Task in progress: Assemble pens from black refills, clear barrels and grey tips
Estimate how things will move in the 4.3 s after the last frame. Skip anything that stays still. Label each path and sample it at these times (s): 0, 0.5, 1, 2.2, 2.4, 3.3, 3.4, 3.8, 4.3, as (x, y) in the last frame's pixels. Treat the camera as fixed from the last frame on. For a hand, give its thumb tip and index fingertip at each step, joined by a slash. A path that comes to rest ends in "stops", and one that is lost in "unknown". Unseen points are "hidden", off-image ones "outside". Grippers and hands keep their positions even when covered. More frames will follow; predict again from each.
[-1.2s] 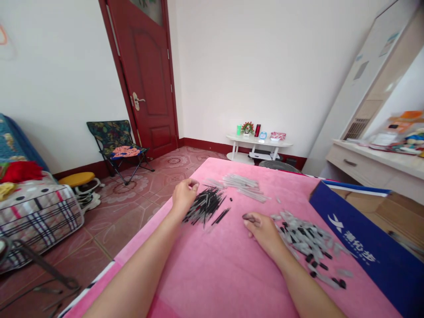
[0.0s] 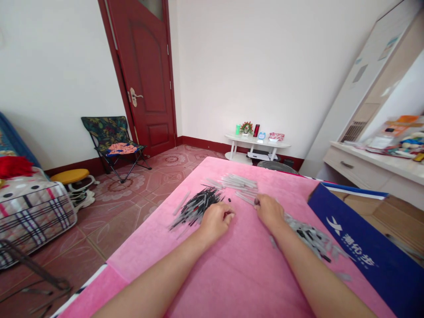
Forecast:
clear pen barrel: hidden (246, 194) (202, 183) (214, 187) (215, 189) (220, 199) (223, 199) (225, 206) (225, 206)
black pen refill: hidden hidden (217, 219) (249, 190) (248, 192) hidden hidden hidden hidden
left hand: (231, 216)/(237, 216) (236, 212)/(237, 203) (212, 185)/(214, 186) (211, 190)/(212, 188) (213, 191)/(215, 189) (221, 196)/(222, 196) (222, 198)/(224, 197) (227, 205)/(226, 206) (226, 205)/(226, 205)
right hand: (258, 206)/(257, 202) (252, 206)/(253, 206) (225, 218)/(221, 213) (262, 191)/(261, 191) (257, 193)/(256, 191) (258, 199)/(255, 198) (271, 206)/(270, 207) (285, 228)/(286, 226) (270, 215)/(268, 216)

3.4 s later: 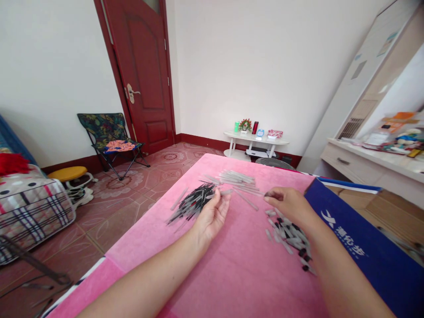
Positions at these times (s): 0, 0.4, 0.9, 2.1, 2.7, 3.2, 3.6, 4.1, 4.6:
small grey pen tip: hidden hidden (263, 206) (238, 201) (238, 202) (240, 205) (238, 203) (237, 202) (239, 205)
left hand: (219, 193)/(220, 192) (223, 199)/(223, 201) (222, 199)/(223, 200) (221, 198)/(219, 197) (223, 200)/(220, 197) stops
right hand: (266, 200)/(265, 201) (280, 221)/(281, 219) (266, 209)/(263, 210) (240, 203)/(239, 200) (238, 202)/(239, 202) (242, 199)/(241, 212) (240, 199)/(241, 210) (239, 200)/(241, 208) (240, 197)/(242, 212)

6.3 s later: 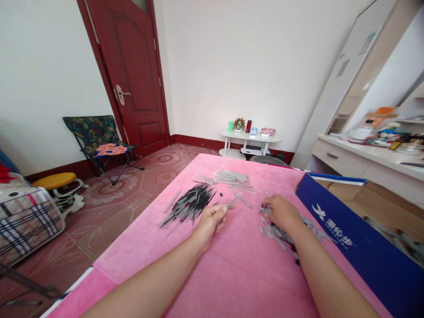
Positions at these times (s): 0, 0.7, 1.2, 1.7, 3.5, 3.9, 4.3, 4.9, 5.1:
translucent pen cap: hidden (257, 199) (251, 194) (243, 202) hidden hidden hidden hidden hidden
clear pen barrel: (242, 199) (242, 199) (242, 199) (242, 199) (242, 199) (238, 196) (215, 191) (186, 177) (188, 178)
black pen refill: hidden hidden hidden hidden (210, 210) (210, 210) (209, 213) (208, 218) (209, 220)
left hand: (227, 207)/(235, 209) (230, 210)/(236, 211) (228, 208)/(234, 210) (231, 211)/(234, 210) (232, 209)/(239, 216) (230, 208)/(235, 221) (224, 201)/(226, 197) (192, 176)/(199, 177) (193, 177)/(200, 179)
right hand: (268, 213)/(264, 208) (258, 195)/(253, 192) (251, 192)/(251, 195) (245, 198)/(247, 200) (321, 206)/(327, 205) (245, 208)/(242, 206) (233, 204)/(226, 203) (215, 218)/(206, 218) (216, 219)/(211, 222)

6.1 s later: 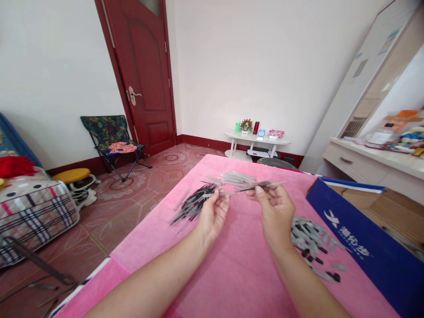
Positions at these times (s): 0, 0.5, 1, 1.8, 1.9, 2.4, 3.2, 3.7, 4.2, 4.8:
clear pen barrel: (220, 193) (213, 189) (221, 195) (225, 202) (226, 202) stops
black pen refill: (252, 188) (227, 183) hidden hidden hidden hidden hidden hidden hidden hidden
left hand: (219, 191)/(220, 189) (213, 188)/(212, 187) (220, 194)/(222, 193) (226, 201)/(227, 200) stops
right hand: (259, 189)/(259, 186) (232, 206)/(232, 204) (244, 215)/(238, 209) (275, 225)/(272, 223) (275, 225)/(271, 223) (257, 206)/(253, 206) (264, 215)/(262, 217) (289, 226)/(285, 224) (290, 228)/(284, 225) (256, 206)/(257, 203)

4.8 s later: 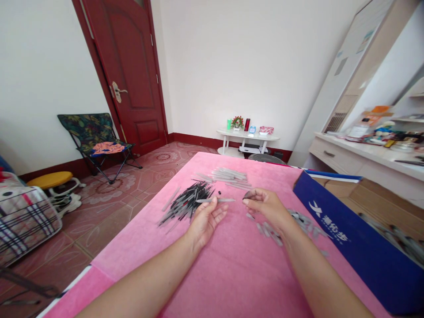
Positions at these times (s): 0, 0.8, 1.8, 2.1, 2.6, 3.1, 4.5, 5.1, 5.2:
small grey pen tip: (244, 200) (240, 202) (245, 198) (239, 201) (240, 202) (239, 202) stops
right hand: (244, 201)/(245, 198) (240, 203)/(239, 201) (244, 199)/(241, 196) (240, 202)/(241, 201) (240, 203)/(240, 201) (240, 205)/(240, 201) (237, 202)/(239, 206) (238, 204)/(240, 208) (238, 205)/(240, 209)

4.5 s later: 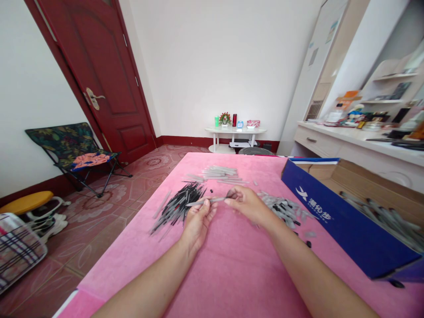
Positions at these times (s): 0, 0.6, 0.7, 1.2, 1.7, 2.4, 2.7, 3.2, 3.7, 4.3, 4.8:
clear pen barrel: (207, 201) (208, 202) (208, 202) (208, 202) (208, 206) (218, 204) (220, 205) (220, 204) (221, 204) stops
small grey pen tip: (225, 200) (226, 200) (227, 201) (226, 201) (216, 220) hidden hidden hidden hidden hidden hidden
translucent pen cap: hidden hidden hidden hidden hidden (243, 209) (239, 205) (242, 190) (240, 188) (237, 194) (236, 198)
left hand: (210, 202)/(210, 199) (210, 202)/(210, 199) (210, 202)/(211, 200) (210, 202)/(210, 200) (209, 201)/(213, 196) (218, 204)/(219, 215) (219, 205)/(220, 215) (219, 206)/(223, 210) (219, 205)/(223, 211) (221, 206)/(224, 205) (223, 209)/(224, 206)
right hand: (226, 199)/(229, 202) (228, 200)/(230, 205) (228, 201)/(230, 205) (227, 198)/(230, 208) (232, 196)/(236, 207) (246, 206)/(244, 204) (242, 204)/(237, 198) (243, 188)/(243, 190) (243, 186)/(243, 188) (238, 190)/(239, 192) (238, 195)/(238, 194)

